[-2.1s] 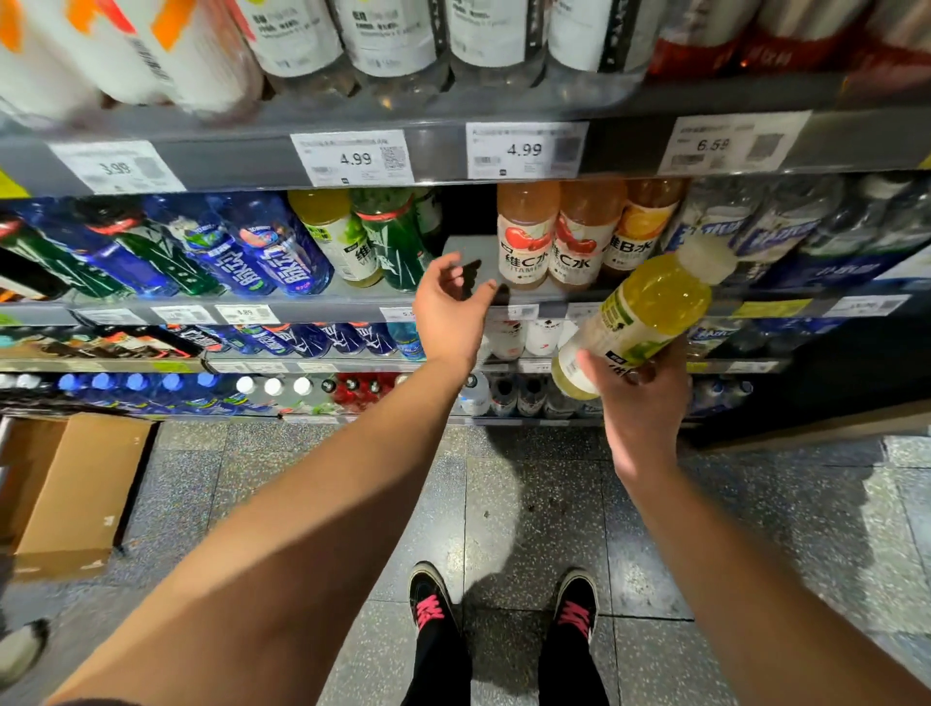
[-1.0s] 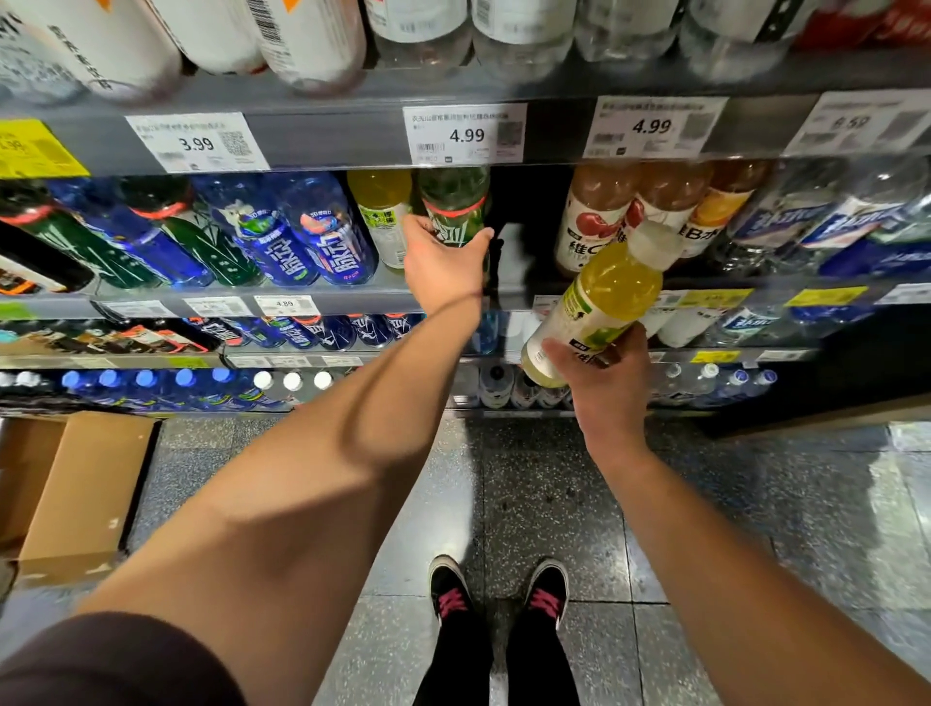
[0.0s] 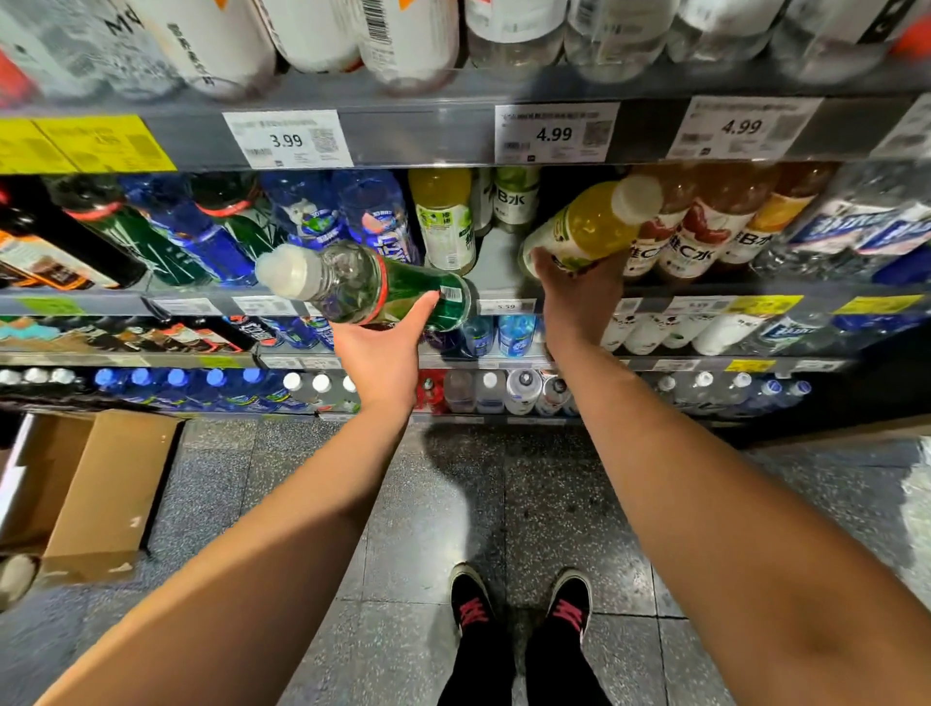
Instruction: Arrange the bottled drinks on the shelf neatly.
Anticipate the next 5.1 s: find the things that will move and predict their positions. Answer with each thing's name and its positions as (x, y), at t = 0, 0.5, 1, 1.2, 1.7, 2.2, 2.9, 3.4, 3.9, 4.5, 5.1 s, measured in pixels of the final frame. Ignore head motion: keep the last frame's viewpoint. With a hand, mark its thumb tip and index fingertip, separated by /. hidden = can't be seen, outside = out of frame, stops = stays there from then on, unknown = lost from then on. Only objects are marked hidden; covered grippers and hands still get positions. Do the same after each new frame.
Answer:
yellow vitamin drink bottle: (586, 230) (572, 213) (574, 224) (574, 224) (574, 224) (574, 224) (578, 225) (581, 223) (588, 222) (593, 230) (593, 230)
green sports drink bottle: (375, 287) (353, 292) (319, 303) (307, 304) (323, 306) (372, 278) (407, 229) (456, 218) (471, 225) stops
yellow vitamin drink bottle: (444, 220) (444, 220) (446, 216) (447, 214) (475, 216) (509, 215) (525, 227) stops
blue bottle with dark blue cap: (307, 211) (307, 211) (307, 211) (307, 211) (307, 211) (307, 211) (307, 211) (307, 211) (307, 211) (307, 211) (311, 233)
left hand: (434, 285)/(384, 304) (415, 299)/(369, 305) (376, 305)/(330, 326) (369, 316)/(328, 316) (382, 321)/(344, 338) (427, 300)/(382, 287) (459, 255)/(400, 249) (486, 242)/(444, 220) (494, 252)/(453, 222) (350, 278)/(310, 270) (278, 260)/(235, 238)
right hand: (533, 251)/(599, 234) (532, 240)/(594, 226) (426, 254)/(480, 219) (422, 246)/(467, 219) (444, 250)/(499, 238) (475, 243)/(542, 236) (533, 260)/(572, 248) (558, 252)/(617, 232) (563, 258)/(610, 237) (432, 284)/(457, 257) (292, 265)/(345, 235)

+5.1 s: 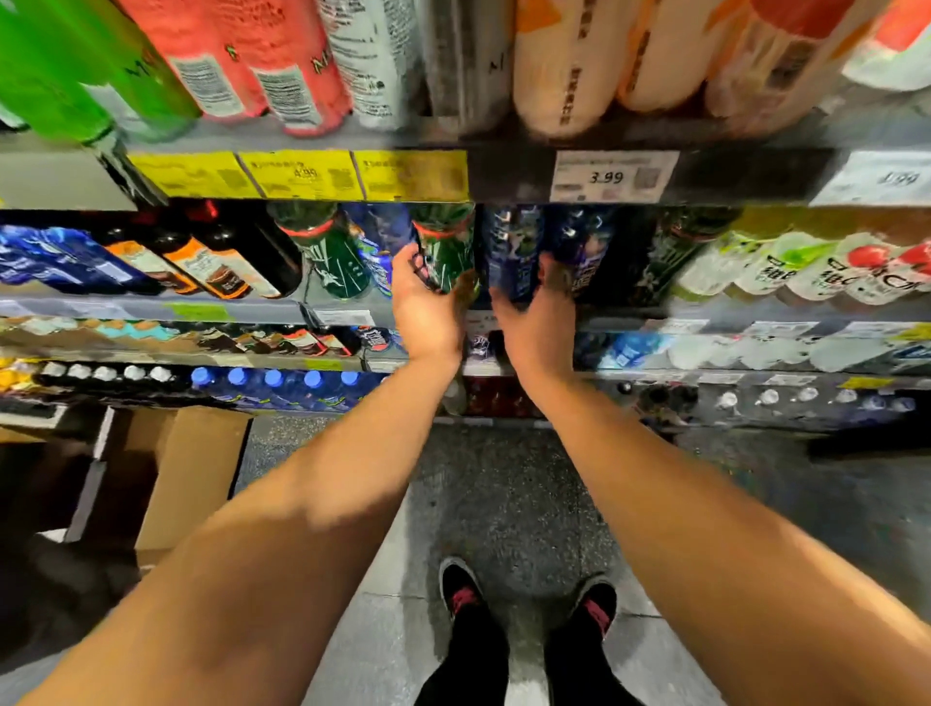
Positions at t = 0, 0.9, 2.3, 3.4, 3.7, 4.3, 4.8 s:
green sports drink bottle: (447, 247) (444, 244) (523, 242) stops
blue bottle with dark blue cap: (512, 253) (545, 250) (762, 363) (702, 362) (658, 365) (651, 346) (677, 372)
blue bottle with light blue cap: (580, 247) (580, 247) (587, 236) (456, 282) (427, 250) (442, 235) (451, 238)
left hand: (469, 278)/(422, 254) (463, 265)/(423, 246) (616, 259)/(587, 244) (506, 302)/(438, 295) (476, 272)/(425, 269) (472, 252)/(418, 243) (489, 253)/(428, 252)
right hand: (496, 286)/(543, 255) (495, 270)/(563, 257) (695, 370)/(785, 354) (644, 375)/(698, 355) (603, 385)/(654, 362) (606, 369)/(664, 344) (627, 397)/(692, 368)

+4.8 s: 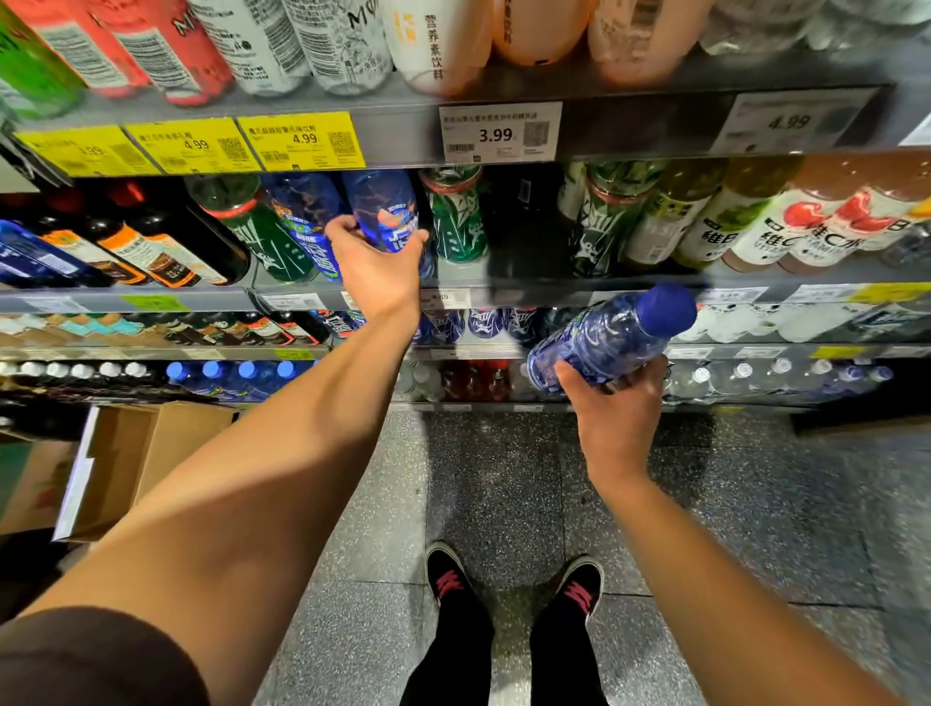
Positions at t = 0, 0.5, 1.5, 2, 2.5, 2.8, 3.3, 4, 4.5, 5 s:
green sports drink bottle: (457, 215) (455, 201) (545, 223) stops
blue bottle with dark blue cap: (608, 339) (643, 355) (628, 307) (472, 254) (442, 222) (438, 218) (405, 217) (398, 227) stops
blue bottle with light blue cap: (387, 215) (344, 230) stops
green sports drink bottle: (256, 230) (256, 230) (256, 230) (256, 230) (255, 223) (247, 222) (187, 236) (344, 265) (439, 223) (479, 214)
left hand: (424, 228)/(363, 230) (487, 213)/(425, 206) (511, 261)/(478, 241) (281, 252)/(221, 244) (297, 241)/(251, 226) (291, 235)/(248, 225) (259, 250)/(208, 254) (410, 296)/(388, 299) (498, 236)/(437, 251) (511, 230)/(465, 217)
right hand: (560, 366)/(623, 334) (591, 382)/(649, 354) (569, 335)/(629, 306) (440, 285)/(512, 248) (420, 257)/(485, 227) (422, 237)/(477, 209) (390, 238)/(447, 207) (474, 276)/(493, 249) (568, 308)/(572, 295) (540, 281)/(545, 264)

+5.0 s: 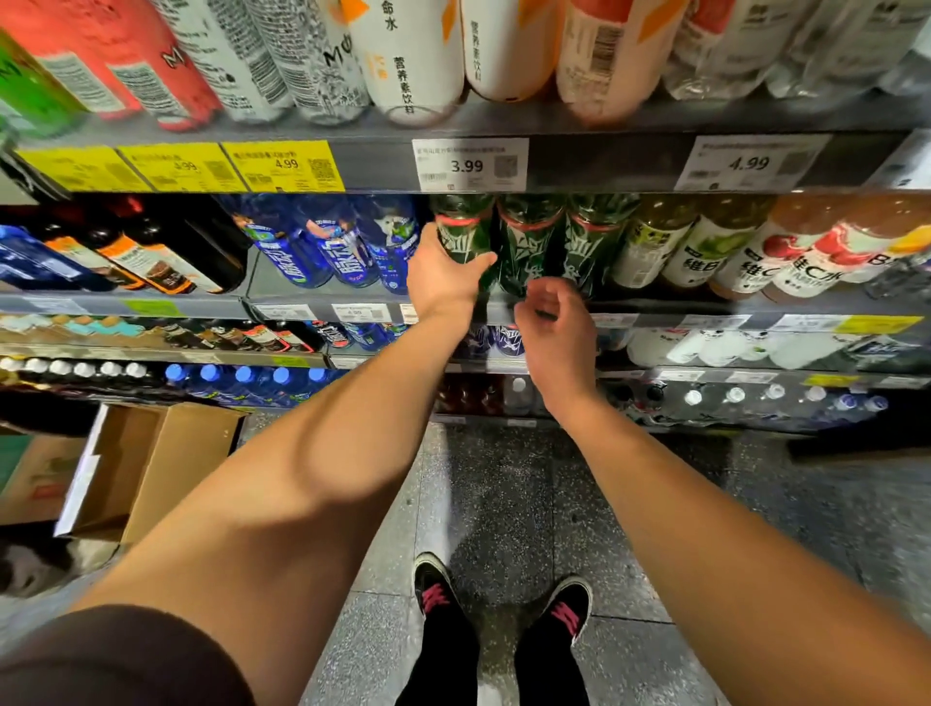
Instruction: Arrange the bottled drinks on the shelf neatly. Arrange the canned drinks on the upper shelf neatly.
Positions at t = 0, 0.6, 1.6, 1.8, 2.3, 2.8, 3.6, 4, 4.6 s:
blue bottle with dark blue cap: (393, 242) (384, 244) (377, 247) (378, 255) stops
blue bottle with green-marked label: (284, 242) (284, 242) (248, 243) (221, 245) (224, 248) stops
left hand: (495, 251)/(452, 237) (306, 275)/(263, 269) (293, 273)/(251, 240) (277, 290)/(243, 275) (200, 217)/(166, 191) unknown
right hand: (520, 303)/(526, 286) (382, 285)/(430, 250) (358, 285)/(415, 248) (361, 301)/(414, 268) (235, 220)/(320, 174) unknown

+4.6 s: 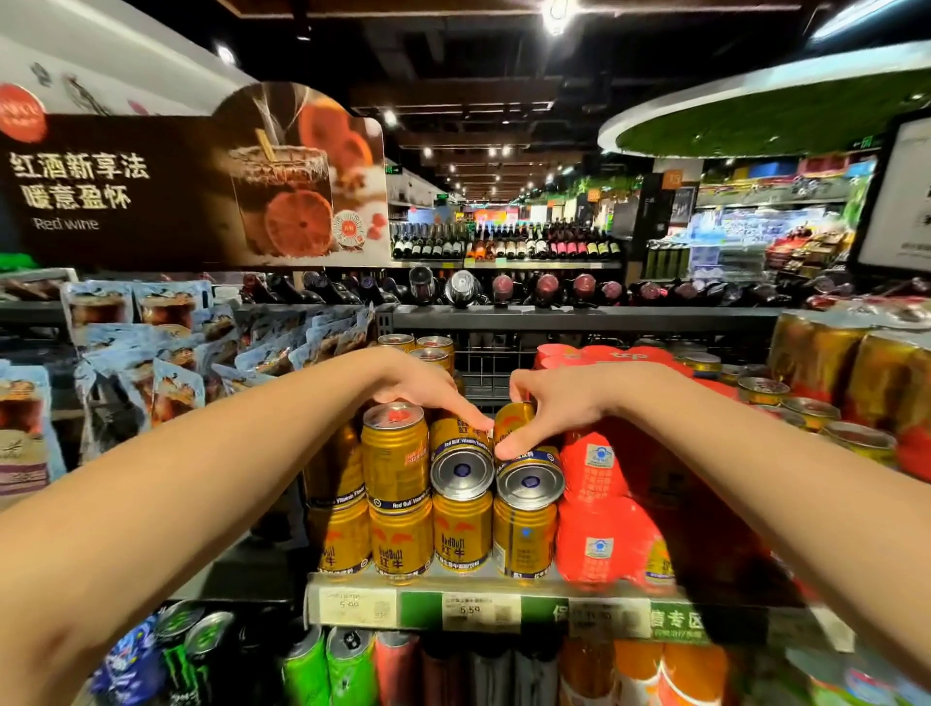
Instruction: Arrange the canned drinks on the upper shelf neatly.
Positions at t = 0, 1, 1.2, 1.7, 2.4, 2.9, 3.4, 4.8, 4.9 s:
gold Red Bull can: (461, 456) (463, 432) (464, 441) (463, 450) stops
gold Red Bull can: (527, 463) (531, 444) (527, 450) stops
left hand: (492, 425)/(460, 425) (476, 437)/(481, 389) (478, 453)/(475, 396) (475, 469)/(477, 404) (474, 463)/(483, 407) (488, 486)/(489, 397) (398, 663)/(370, 617) (307, 678)/(304, 639) (321, 673)/(318, 642)
right hand: (498, 451)/(517, 412) (511, 446)/(506, 388) (515, 461)/(504, 411) (528, 474)/(501, 409) (521, 474)/(497, 404) (502, 500)/(501, 399) (456, 669)/(469, 589) (359, 697)/(363, 642) (375, 695)/(383, 639)

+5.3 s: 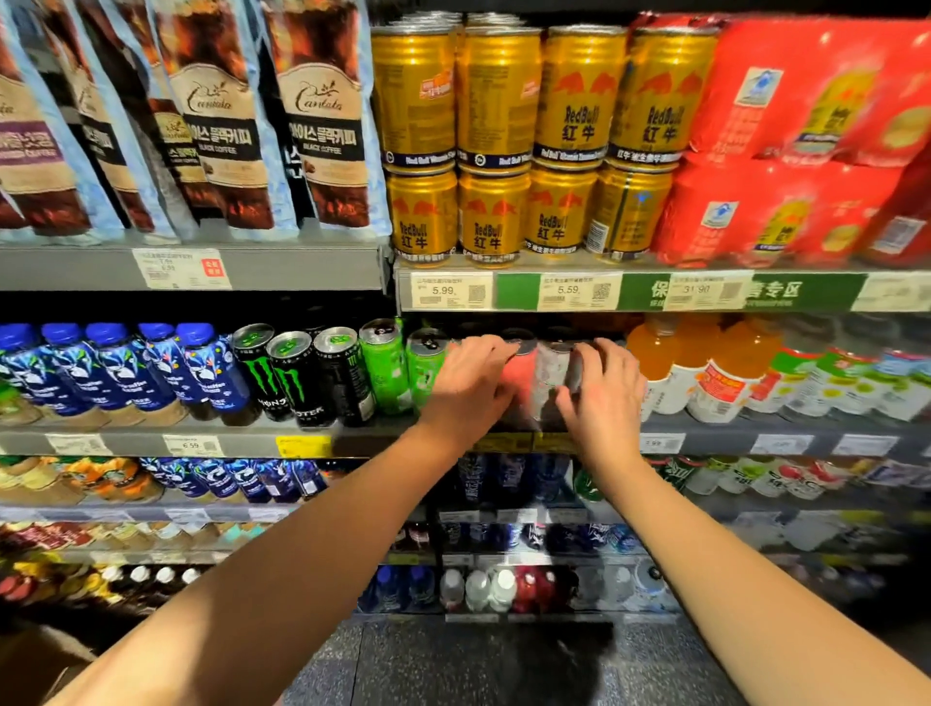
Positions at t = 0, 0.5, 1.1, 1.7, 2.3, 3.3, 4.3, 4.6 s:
left hand: (505, 385)/(509, 353) (519, 379)/(517, 351) (566, 391)/(544, 390) (652, 402)/(630, 389) (643, 405)/(626, 398) (839, 422)/(781, 388) (863, 384)/(820, 375) (840, 381)/(771, 371)
right hand: (565, 393)/(582, 353) (589, 391)/(613, 349) (590, 422)/(606, 394) (720, 396)/(743, 378) (733, 396)/(750, 387) (929, 408)/outside (930, 387)/outside (917, 392)/outside

